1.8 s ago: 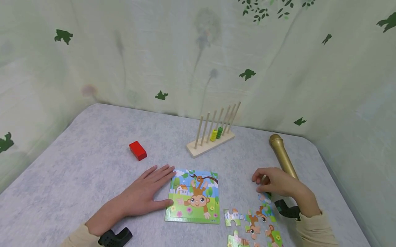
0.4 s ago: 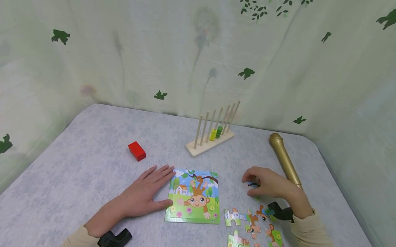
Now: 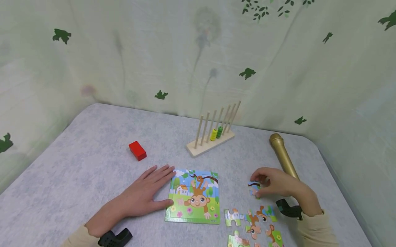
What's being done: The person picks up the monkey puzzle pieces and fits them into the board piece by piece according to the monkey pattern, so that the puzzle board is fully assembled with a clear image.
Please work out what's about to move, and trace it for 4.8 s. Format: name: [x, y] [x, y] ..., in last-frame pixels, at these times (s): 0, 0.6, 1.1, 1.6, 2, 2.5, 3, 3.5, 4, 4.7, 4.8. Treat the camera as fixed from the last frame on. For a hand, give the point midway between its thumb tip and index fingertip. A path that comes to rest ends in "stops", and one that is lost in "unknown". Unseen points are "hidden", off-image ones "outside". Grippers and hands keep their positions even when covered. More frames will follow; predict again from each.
puzzle piece with branch and monkey tail: [255, 188] [253, 188] [248, 186] [249, 187] [249, 187] [246, 184] [244, 184] [242, 184] stops
right hand: [247, 187] [247, 188] [241, 186] [242, 187] [242, 187] [241, 183] [239, 184] [238, 184] stops

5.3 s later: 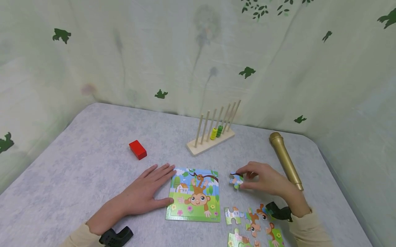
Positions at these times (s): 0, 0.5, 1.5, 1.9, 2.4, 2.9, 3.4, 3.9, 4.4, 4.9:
puzzle piece with branch and monkey tail: [236, 180] [229, 180] [213, 182] [208, 181] [204, 180] [201, 180] stops
right hand: [233, 181] [226, 181] [210, 184] [208, 183] [205, 184] stops

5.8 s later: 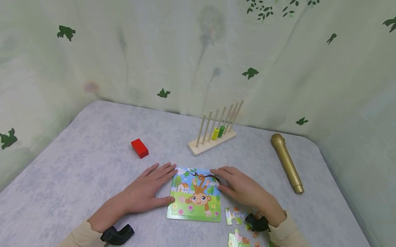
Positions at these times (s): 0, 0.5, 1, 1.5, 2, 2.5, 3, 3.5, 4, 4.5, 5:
puzzle piece with little house: [235, 215] [235, 215] [235, 215] [235, 215] [235, 215] [235, 215] [233, 215] [232, 210] [233, 208] stops
right hand: [208, 179] [219, 173] [220, 176] [220, 182] [220, 183] [221, 198] [226, 213] [227, 210] [227, 209] [226, 209] [225, 206]

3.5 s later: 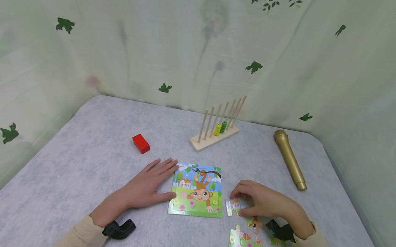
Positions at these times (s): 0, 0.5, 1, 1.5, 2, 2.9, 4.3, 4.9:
puzzle piece with little house: [234, 207] [234, 204] [234, 204] [234, 202] [231, 199] [228, 194] [223, 188] [208, 183]
right hand: [228, 207] [228, 206] [228, 206] [226, 203] [224, 199] [221, 195] [218, 188] [203, 185]

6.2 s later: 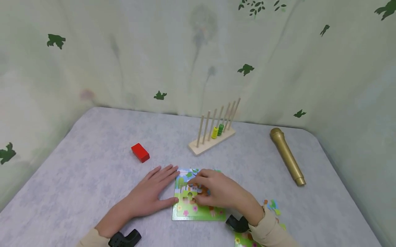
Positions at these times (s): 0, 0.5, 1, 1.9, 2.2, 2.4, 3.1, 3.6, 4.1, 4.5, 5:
puzzle piece with monkey forehead and eye: [258, 220] [258, 220] [258, 220] [258, 220] [258, 220] [258, 220] [258, 220] [258, 220] [258, 220] [257, 216] [252, 209]
right hand: [186, 192] [183, 194] [181, 195] [184, 195] [193, 195] [201, 194] [227, 198] [239, 200] [245, 211] [248, 212] [245, 207]

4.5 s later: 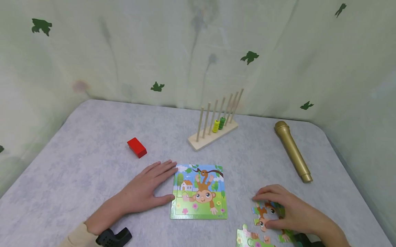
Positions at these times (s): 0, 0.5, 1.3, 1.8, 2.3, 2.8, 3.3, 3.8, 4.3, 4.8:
puzzle piece with monkey forehead and eye: [261, 217] [256, 209] [252, 200] [252, 199] [250, 198] [249, 192] [243, 187] [239, 182] [230, 180] [221, 179]
right hand: [252, 211] [249, 207] [248, 199] [249, 200] [249, 199] [246, 193] [241, 189] [237, 184] [229, 182] [220, 180]

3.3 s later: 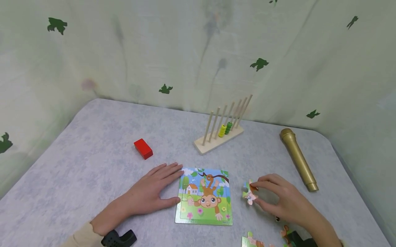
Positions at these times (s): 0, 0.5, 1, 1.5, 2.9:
puzzle piece with monkey forehead and eye: [250, 193] [246, 188] [237, 186] [229, 184] [210, 192]
right hand: [246, 194] [243, 190] [235, 187] [226, 185] [208, 194]

